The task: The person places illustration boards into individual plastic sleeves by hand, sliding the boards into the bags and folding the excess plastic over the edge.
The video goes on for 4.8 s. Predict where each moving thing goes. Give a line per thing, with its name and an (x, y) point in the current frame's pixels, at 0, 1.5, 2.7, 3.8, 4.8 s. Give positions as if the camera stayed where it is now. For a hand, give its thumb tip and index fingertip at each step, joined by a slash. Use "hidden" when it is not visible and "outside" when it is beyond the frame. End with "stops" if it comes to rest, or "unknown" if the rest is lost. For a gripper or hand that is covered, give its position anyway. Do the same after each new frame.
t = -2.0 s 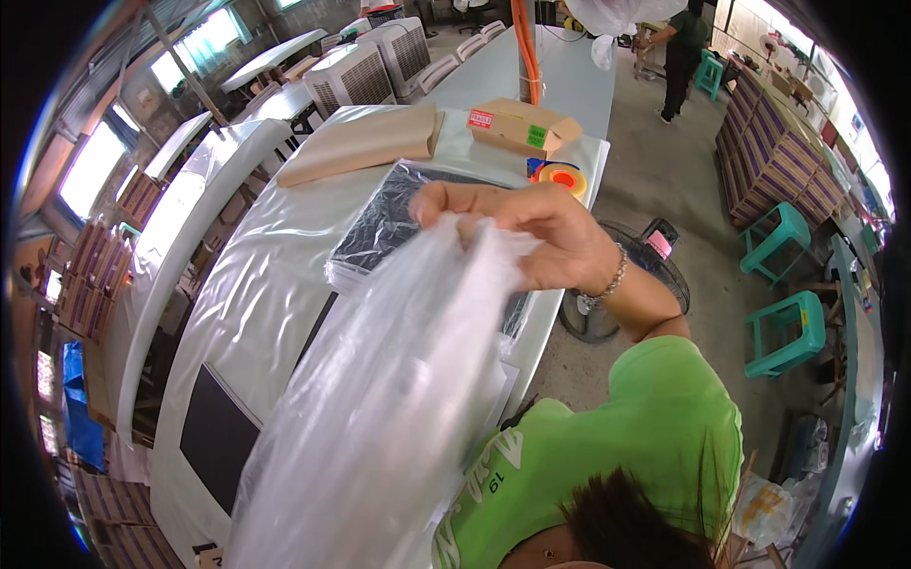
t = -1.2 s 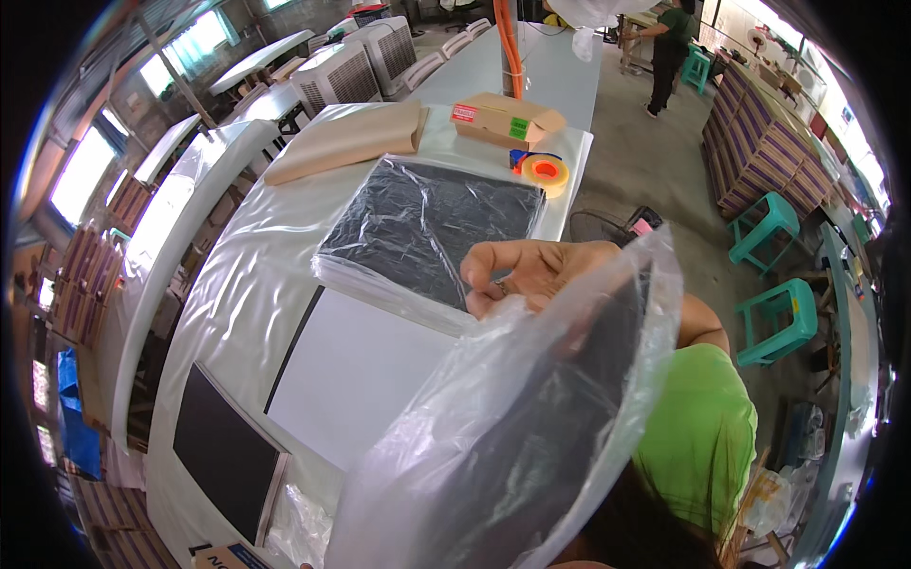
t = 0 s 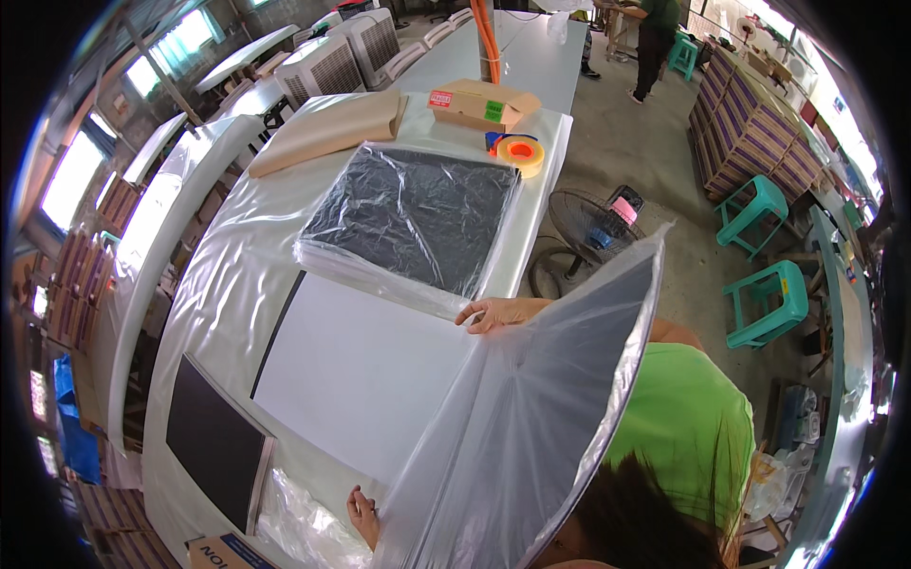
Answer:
black-and-white illustration board: (520, 427) (518, 432) (308, 362) (418, 223) (405, 221)
clear plastic sleeve: (512, 427) (518, 432) (308, 362) (418, 223) (405, 221)
left hand: (356, 493)/(359, 489) (385, 486)/(368, 479) (393, 489)/(392, 489) (460, 287)/(413, 291) (362, 471)/(357, 472)
right hand: (470, 332)/(458, 326) (476, 328)/(464, 328) (463, 345)/(455, 333) (494, 167)/(492, 158) (410, 263)/(398, 260)

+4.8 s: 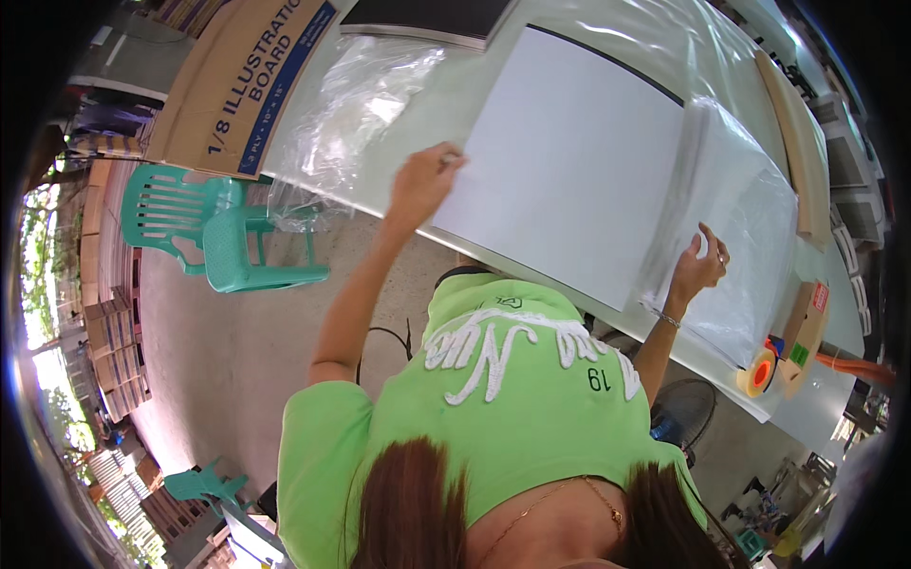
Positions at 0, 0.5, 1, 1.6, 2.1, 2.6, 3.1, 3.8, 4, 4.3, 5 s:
clear plastic sleeve: hidden (354, 114) (357, 112) (348, 122) (344, 120) (339, 117) (327, 132) (241, 145) (238, 123) (295, 98) (358, 113)
left hand: (465, 163)/(459, 154) (348, 161)/(364, 154) (335, 144)/(339, 143) (330, 152)/(332, 144) (318, 144)/(319, 128) (306, 135)/(307, 132) (274, 141)/(285, 141) (156, 104)/(174, 96) (220, 55)/(235, 48) (291, 104)/(296, 81) (281, 104)/(305, 78)
right hand: (698, 239)/(703, 227) (608, 168)/(602, 159) (590, 174)/(585, 165) (563, 177)/(558, 171) (556, 177)/(552, 172) (554, 181)/(548, 175) (513, 167)/(506, 161) (354, 142)/(341, 107) (268, 112)/(264, 71) (324, 27)/(323, 32) (495, 12)/(487, 23)

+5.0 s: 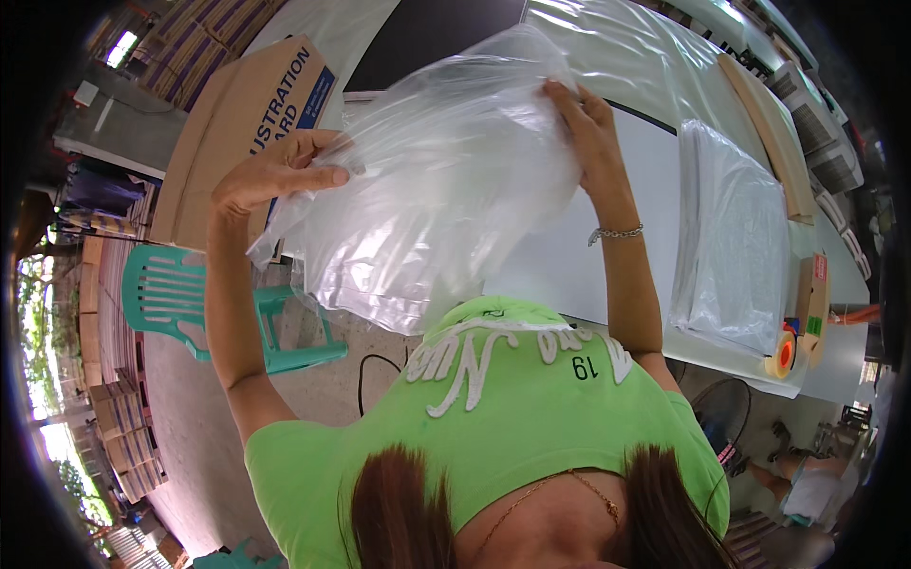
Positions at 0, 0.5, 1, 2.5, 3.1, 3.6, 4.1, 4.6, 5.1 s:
clear plastic sleeve: (427, 192) (482, 162) (561, 143) (612, 227) (611, 228) (606, 230) (574, 229) (549, 249) (536, 239)
left hand: (350, 182)/(358, 152) (282, 114)/(377, 116) (441, 126)/(458, 122) (551, 233)/(535, 232) (541, 209)/(543, 217) (576, 211)/(566, 220) (574, 207)/(572, 213) (560, 197)/(560, 212) (550, 185)/(557, 199)
right hand: (553, 84)/(539, 93) (645, 133)/(632, 135) (683, 181)/(672, 175) (690, 272)/(690, 269) (689, 282)/(692, 280) (602, 228)/(608, 196) (574, 229)/(574, 196) (575, 214)/(577, 209) (568, 208)/(568, 204)

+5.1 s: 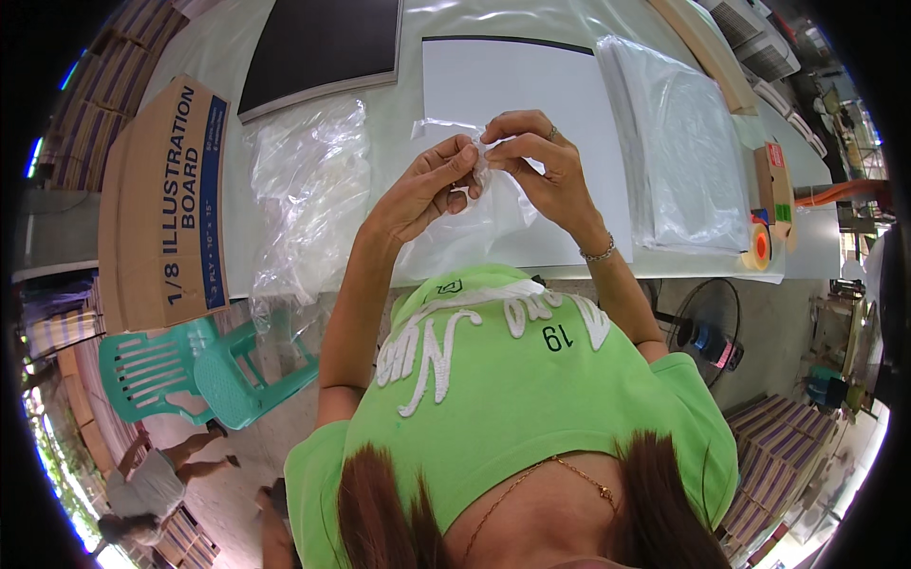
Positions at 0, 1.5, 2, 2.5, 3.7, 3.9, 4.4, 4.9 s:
clear plastic sleeve: (467, 206) (448, 205) (446, 185) (443, 183) (460, 171) (449, 135) (471, 200) (483, 169)
left hand: (466, 144)/(479, 156) (451, 149)/(460, 157) (455, 163)/(464, 164) (451, 175)/(451, 179) (386, 173)/(403, 168) (350, 146)/(333, 134) (377, 109)/(396, 119) (296, 189)/(321, 161)
right hand: (493, 163)/(491, 159) (475, 170)/(474, 163) (486, 145)/(492, 136) (480, 151)/(486, 143) (579, 128)/(572, 116) (582, 108)/(574, 101) (557, 178)/(532, 187) (688, 165)/(644, 123)

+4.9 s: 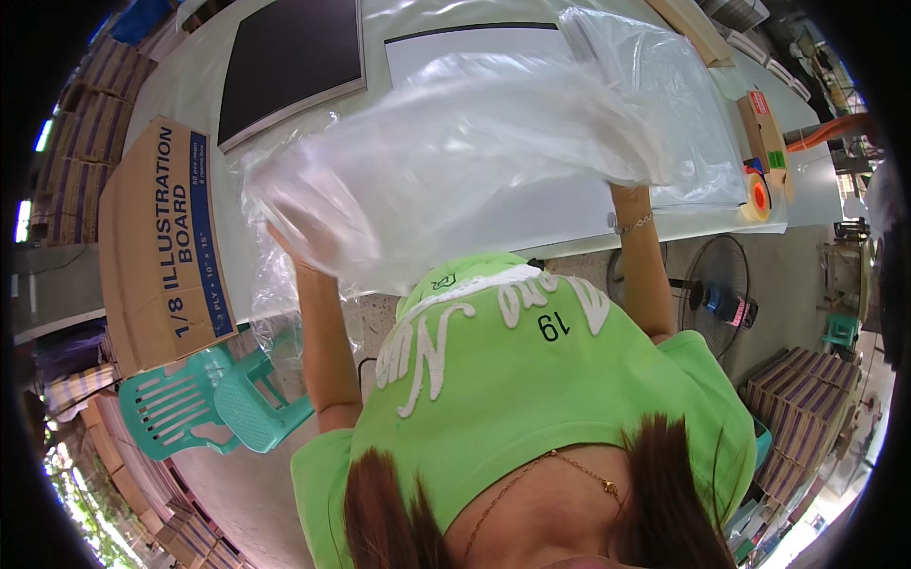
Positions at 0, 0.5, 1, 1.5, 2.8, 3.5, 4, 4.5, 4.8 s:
black-and-white illustration board: (498, 135) (498, 135) (498, 135) (498, 135) (532, 175) (545, 154) (676, 38) (597, 98) (645, 127)
clear plastic sleeve: (455, 156) (516, 137) (581, 168) (534, 172) (539, 269) (553, 254) (677, 71) (560, 31) (597, 136)
left hand: (280, 208)/(301, 177) (335, 171)/(352, 149) (427, 210)/(449, 209) (360, 153)/(365, 126) (445, 286)/(427, 253) (411, 251)/(418, 227) unknown
right hand: (662, 116)/(609, 82) (732, 172)/(691, 102) (749, 146)/(721, 102) (662, 177)/(651, 176) (634, 245)/(628, 213) (675, 224)/(667, 188) (823, 124)/(828, 82) (824, 129)/(818, 95) (801, 127)/(797, 100)

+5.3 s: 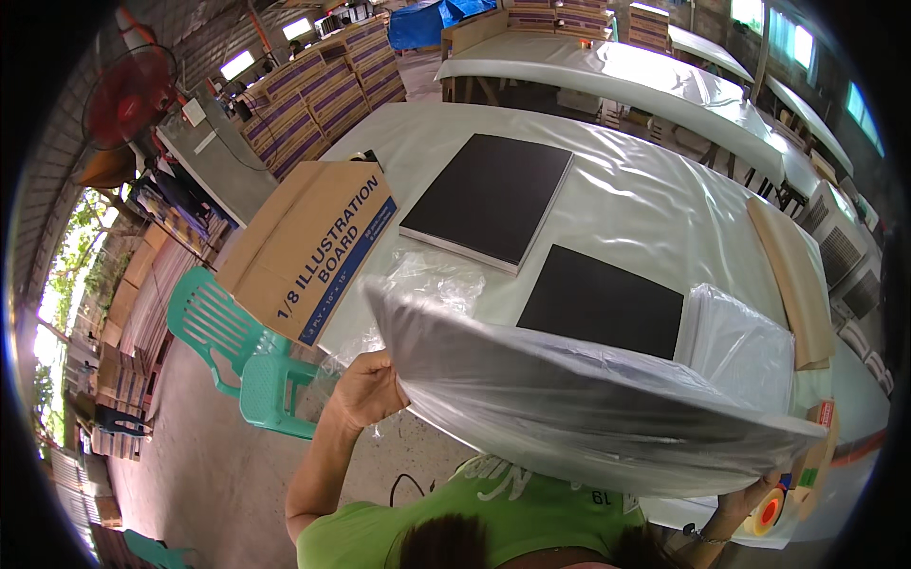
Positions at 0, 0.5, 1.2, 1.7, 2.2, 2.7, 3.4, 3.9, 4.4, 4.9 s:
black-and-white illustration board: (569, 420) (552, 478) (553, 479) (545, 490) (544, 490) (540, 492) (521, 501) (603, 313) (731, 390) (723, 409)
clear plastic sleeve: (569, 413) (551, 482) (552, 481) (545, 492) (544, 491) (540, 493) (520, 502) (610, 318) (739, 391) (728, 406)
left hand: (393, 347)/(426, 335) (414, 395)/(447, 369) (461, 405)/(474, 392) (476, 390)/(478, 379) (483, 377)/(486, 368) (482, 379)/(484, 371) (460, 419)/(475, 406) (505, 373)/(504, 359) (661, 447)/(662, 400) (664, 469)/(663, 421)
right hand: (763, 460)/(770, 436) (739, 480)/(740, 461) (682, 465)/(680, 443) (650, 460)/(657, 443) (646, 448)/(655, 434) (646, 441)/(647, 434) (641, 469)/(645, 453) (657, 421)/(667, 415) (756, 474)/(769, 470) (761, 479)/(767, 478)

